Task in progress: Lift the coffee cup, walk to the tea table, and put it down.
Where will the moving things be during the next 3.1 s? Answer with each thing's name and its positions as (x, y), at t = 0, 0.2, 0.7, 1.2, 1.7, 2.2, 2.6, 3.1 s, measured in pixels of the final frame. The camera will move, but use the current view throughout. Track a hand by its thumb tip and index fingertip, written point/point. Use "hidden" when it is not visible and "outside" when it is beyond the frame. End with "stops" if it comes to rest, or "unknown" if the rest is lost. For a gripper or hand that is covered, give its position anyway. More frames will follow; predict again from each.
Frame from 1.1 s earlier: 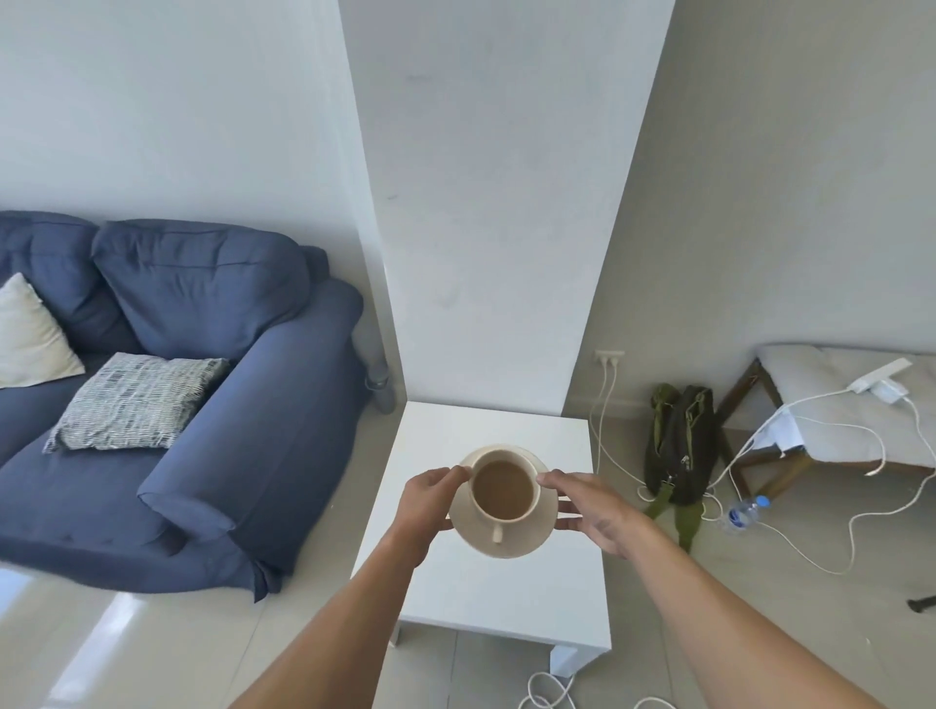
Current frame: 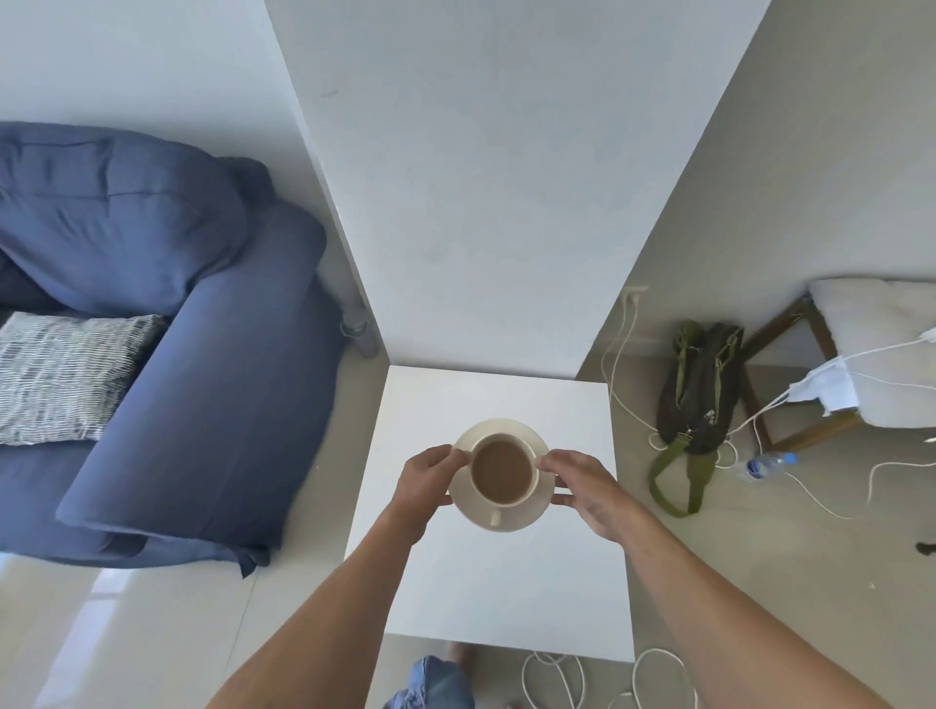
cream coffee cup with saucer: (502, 474) (492, 459) (482, 455) (484, 466) stops
left hand: (469, 459)/(475, 468) (464, 445)/(470, 448) (460, 443)/(464, 443) (465, 453)/(467, 454) (463, 455)/(467, 461) (463, 455)/(464, 470) (463, 458)/(457, 472) (457, 454)/(447, 449)
right hand: (535, 463)/(540, 473) (522, 452)/(531, 460) (508, 452)/(506, 458) (508, 463)/(503, 468) (502, 459)/(502, 473) (502, 460)/(504, 476) (500, 463)/(508, 474) (518, 463)/(516, 471)

